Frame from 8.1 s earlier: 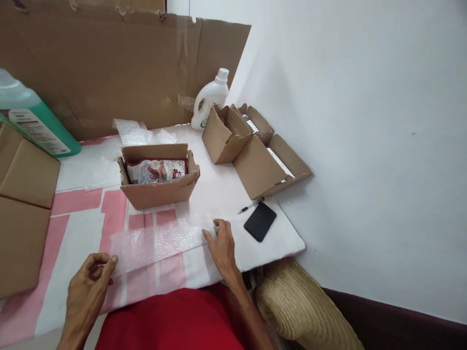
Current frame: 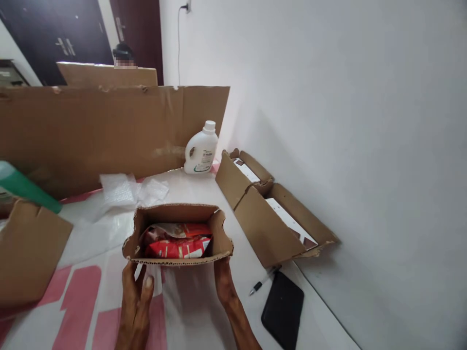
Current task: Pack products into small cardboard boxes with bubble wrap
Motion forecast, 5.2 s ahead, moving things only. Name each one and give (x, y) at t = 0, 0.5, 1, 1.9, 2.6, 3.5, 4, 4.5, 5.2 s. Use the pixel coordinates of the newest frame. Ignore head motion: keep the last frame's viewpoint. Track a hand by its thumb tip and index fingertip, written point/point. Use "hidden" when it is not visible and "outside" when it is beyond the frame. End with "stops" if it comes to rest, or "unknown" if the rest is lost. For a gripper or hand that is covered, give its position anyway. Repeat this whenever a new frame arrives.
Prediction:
cardboard box with red snack packets: (178, 238) (168, 258) (164, 261) stops
bubble wrap strip: (98, 233) (98, 233) (106, 233) (109, 259) outside outside outside (141, 347) outside
left hand: (149, 271)/(139, 248) (99, 259)/(97, 245) (93, 238)/(98, 238) (89, 227)/(91, 229) outside outside outside outside/(129, 344) outside

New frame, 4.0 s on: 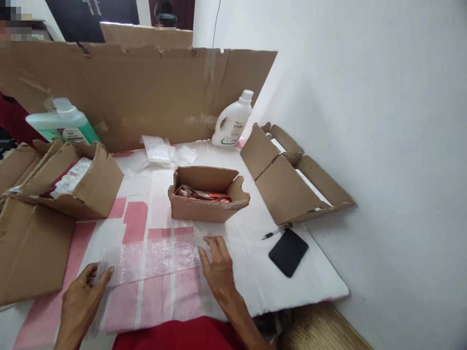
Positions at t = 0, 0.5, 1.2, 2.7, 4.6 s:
bubble wrap strip: (152, 259) (185, 248) (181, 251) (184, 254) (212, 187)
left hand: (112, 268)/(102, 269) (183, 254)/(177, 246) (156, 250)/(149, 250) (173, 258)/(172, 250) (210, 173)/(197, 180)
right hand: (200, 249)/(197, 242) (194, 266)/(188, 259) (154, 282)/(160, 265) (199, 262)/(197, 252) (225, 178)/(224, 177)

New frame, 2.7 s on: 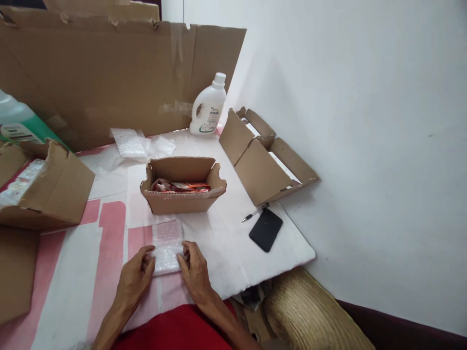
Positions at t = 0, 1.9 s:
bubble wrap strip: (168, 249) (183, 177)
left hand: (155, 256)/(155, 248) (178, 163)/(167, 172)
right hand: (183, 254)/(180, 245) (195, 167)/(194, 166)

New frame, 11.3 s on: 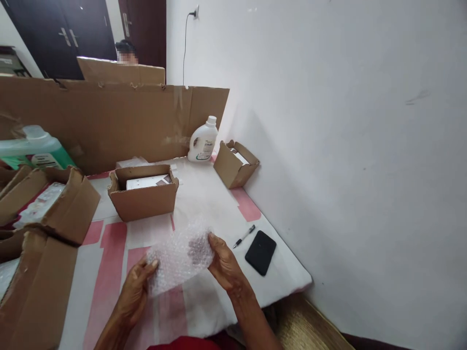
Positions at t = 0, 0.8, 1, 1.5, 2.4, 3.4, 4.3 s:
small bubble wrap sheet: (180, 259) (166, 260) (169, 264) (178, 253) (181, 248) (143, 178) (139, 181)
left hand: (155, 258)/(160, 260) (146, 278)/(140, 266) (150, 279)/(147, 268) (167, 287)/(174, 271) (176, 237)/(174, 233) (136, 175)/(137, 173) (124, 175)/(122, 168)
right hand: (207, 232)/(197, 240) (152, 295)/(149, 287) (171, 282)/(166, 282) (182, 269)/(181, 256) (192, 245)/(190, 243) (154, 171)/(155, 169) (157, 169)/(162, 166)

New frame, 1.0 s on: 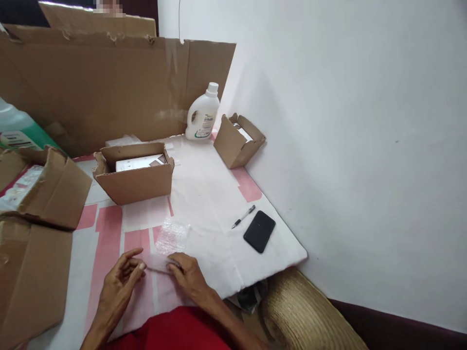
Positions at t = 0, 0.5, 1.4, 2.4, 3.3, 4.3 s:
cardboard box with white product carton: (135, 173) (135, 173) (135, 173) (135, 173) (135, 173) (149, 226)
small bubble wrap sheet: (166, 247) (175, 236) (179, 230) (129, 159) (127, 163) (133, 238)
left hand: (146, 263)/(144, 252) (165, 268)/(171, 253) (173, 220)/(172, 216) (119, 156)/(121, 154) (107, 157)/(105, 148) (119, 257)/(120, 248)
right hand: (169, 263)/(164, 264) (180, 250)/(179, 238) (190, 227)/(188, 225) (141, 150)/(142, 148) (146, 148)/(152, 145) (201, 215)/(187, 195)

